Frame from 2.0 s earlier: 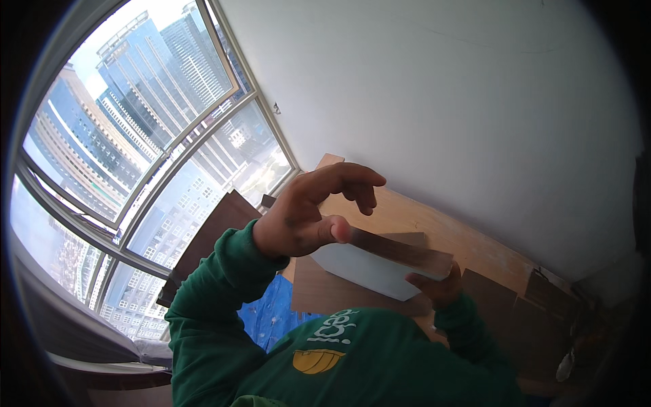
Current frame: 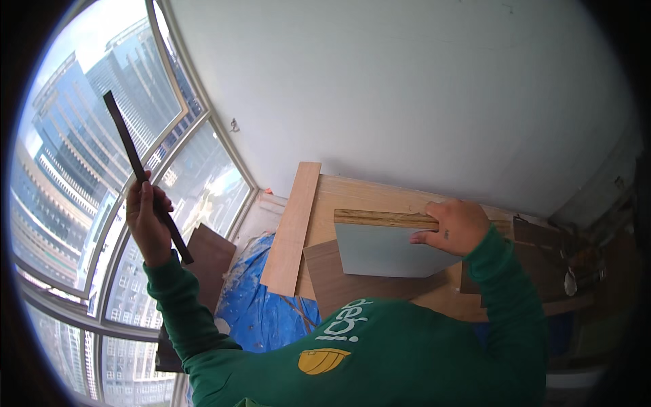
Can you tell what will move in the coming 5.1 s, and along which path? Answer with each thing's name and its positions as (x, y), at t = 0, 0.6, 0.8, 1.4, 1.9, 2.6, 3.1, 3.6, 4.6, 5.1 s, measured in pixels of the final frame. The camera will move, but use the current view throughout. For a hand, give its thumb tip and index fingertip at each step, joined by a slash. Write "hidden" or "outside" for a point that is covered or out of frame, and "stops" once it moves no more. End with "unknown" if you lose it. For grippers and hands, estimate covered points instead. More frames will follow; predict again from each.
white panel with bare plywood edges: (392, 247) (389, 246) (386, 249) (385, 249) (377, 243) (383, 236) (393, 237) (405, 238) (409, 237) (411, 239)
thin dark edge-banding strip: (146, 180) (302, 325) (305, 323) (301, 314) (301, 314) (301, 314) (301, 314) (301, 314) hidden hidden
left hand: (145, 193)/(147, 180) (305, 352)/(305, 355) (308, 339)/(304, 343) (292, 336)/(289, 334) (279, 258)/(278, 254) (364, 244)/(361, 223) (339, 208)/(353, 218) (371, 221)/(375, 214) (376, 223)/(383, 213) (407, 217)/(377, 210)
right hand: (415, 242)/(439, 225) (429, 229)/(436, 210) (431, 231)/(435, 211) (430, 232)/(437, 211) (415, 240)/(422, 215) (383, 233)/(404, 222) (434, 210)/(446, 218) (477, 204)/(480, 216) (478, 201)/(481, 217) (477, 197)/(479, 214)

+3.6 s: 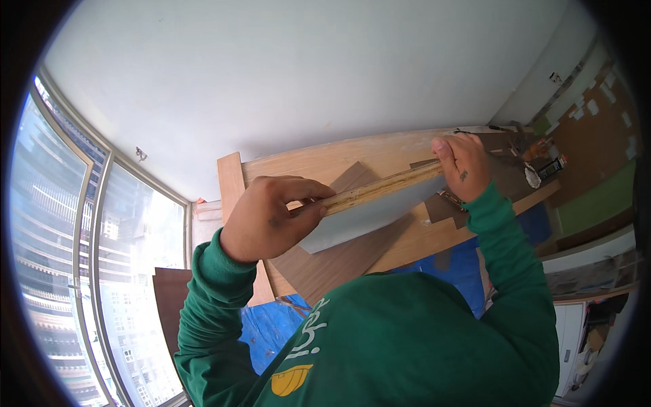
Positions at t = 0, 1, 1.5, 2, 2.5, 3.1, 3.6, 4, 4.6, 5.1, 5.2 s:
white panel with bare plywood edges: (371, 209) (376, 207) (379, 207) (378, 211) (377, 205) (406, 199) (411, 187) (409, 191) (415, 190) stops
left hand: (326, 209)/(327, 198) (334, 209)/(336, 192) (366, 185)/(327, 191) (306, 233)/(334, 194) (347, 238)/(368, 184) (368, 214)/(393, 159) (367, 211)/(390, 154) (372, 213)/(392, 155) (378, 217)/(398, 160) (380, 221)/(399, 164) (380, 222)/(398, 165)
right hand: (437, 141)/(441, 152) (436, 137)/(443, 153) (435, 134)/(440, 150) (438, 139)/(443, 156) (435, 139)/(440, 154) (425, 137)/(435, 153) (465, 137)/(460, 156) (444, 138)/(441, 138) (458, 168)/(459, 158) (476, 161)/(477, 153) (472, 157)/(472, 150)

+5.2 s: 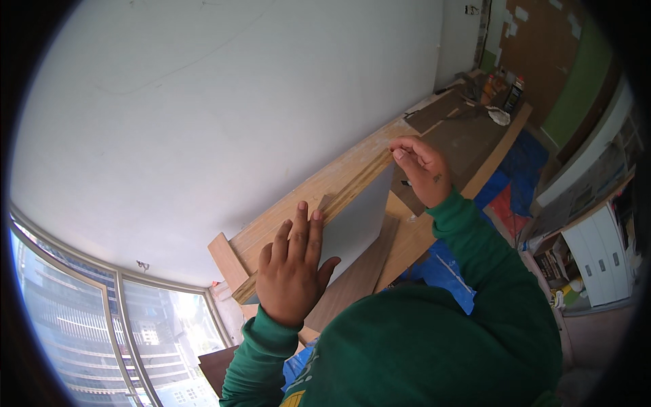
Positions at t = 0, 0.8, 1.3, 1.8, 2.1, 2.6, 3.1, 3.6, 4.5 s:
white panel with bare plywood edges: (349, 222) (350, 220) (337, 233) (319, 245) (320, 244) (275, 207) (299, 161) (283, 200) (277, 204)
left hand: (330, 262)/(314, 212) (332, 260)/(316, 209) (290, 258)/(285, 221) (248, 302)/(238, 279) (276, 290)/(279, 286) (244, 264)/(250, 258) unknown
right hand: (394, 158)/(391, 151) (394, 131)/(393, 137) (427, 225)/(427, 219) (366, 170)/(363, 152) (369, 197)/(368, 184) (353, 203)/(351, 193) (273, 142)/(265, 125) (254, 205)/(240, 190) (254, 208)/(243, 192)

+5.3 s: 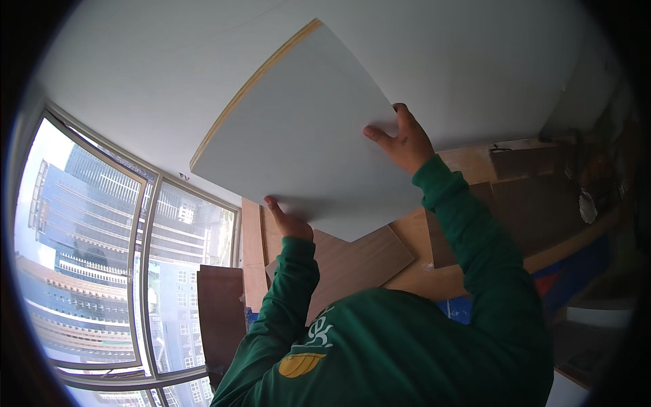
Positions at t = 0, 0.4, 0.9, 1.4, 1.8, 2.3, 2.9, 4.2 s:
white panel with bare plywood edges: (305, 148) (403, 118) (411, 109) (406, 102) (401, 100) (404, 106) stops
brown wood-grain panel with white back: (351, 263) (351, 263) (351, 263) (351, 263) (351, 263) (343, 265) (331, 262) (382, 194)
left hand: (265, 200)/(277, 188) (345, 132)/(345, 146) (364, 114)/(359, 136) (363, 108)/(354, 123) (336, 202)/(336, 204) (307, 326)/(306, 336) (298, 308)/(298, 309) (373, 192)/(365, 141)
right hand: (364, 130)/(388, 114) (485, 110)/(465, 107) (476, 95)/(465, 95) (464, 89)/(457, 93) (476, 94)/(475, 102) (418, 242)/(422, 239) (400, 254)/(412, 238) (391, 243)/(404, 209)

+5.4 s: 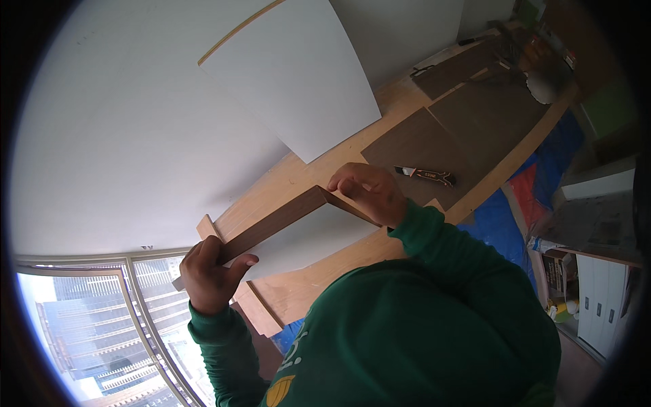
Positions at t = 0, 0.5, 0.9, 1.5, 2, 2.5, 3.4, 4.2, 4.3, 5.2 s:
brown wood-grain panel with white back: (295, 236) (312, 225) (295, 223) (289, 232) (282, 229) (287, 222) stops
orange and black utility knife: (426, 175) (419, 174) (418, 173) (417, 155) (388, 154) (373, 148) (366, 138) (360, 137) (361, 136) (369, 146)
left hand: (263, 258)/(220, 262) (318, 191)/(302, 189) (295, 176)/(302, 166) (302, 183)/(292, 170) (309, 171)/(276, 162) (313, 169)/(276, 159) (337, 169)/(274, 167) stops
right hand: (349, 184)/(343, 189) (424, 184)/(426, 167) (426, 183)/(426, 171) (413, 141)/(403, 135) (381, 172)/(373, 135) (369, 164)/(363, 128) (369, 152)/(354, 116) (355, 155)/(359, 123) (358, 154)/(360, 122) (363, 160)/(360, 123)

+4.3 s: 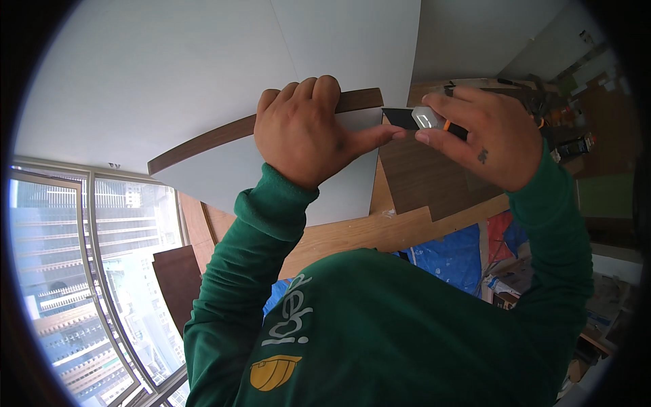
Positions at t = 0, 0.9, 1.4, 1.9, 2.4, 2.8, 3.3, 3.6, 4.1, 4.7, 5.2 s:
brown wood-grain panel with white back: (305, 173) (304, 176) (302, 174) (303, 175) (308, 181) (307, 186) (256, 180) (251, 178) (293, 253) (213, 218) (229, 201)
orange and black utility knife: (448, 125) (444, 137) (437, 148) (442, 151) (458, 154) (451, 150) (478, 126) (482, 122) (487, 147) (462, 159) (425, 161)
left hand: (394, 137)/(326, 112) (391, 139)/(328, 112) (389, 142)/(326, 113) (391, 144)/(330, 113) (394, 146)/(333, 118) (398, 156)/(337, 121) (408, 151)/(353, 112) (381, 148)/(349, 120) (271, 264)/(254, 254) (189, 199)/(177, 182) (196, 176)/(184, 138)
right hand: (429, 140)/(438, 111) (425, 147)/(434, 111) (413, 151)/(427, 122) (419, 157)/(435, 127) (441, 160)/(450, 127) (431, 162)/(438, 129) (459, 131)/(469, 119) (459, 129)/(467, 105) (467, 143)/(468, 132) (442, 148)/(442, 137) (408, 170)/(406, 153)

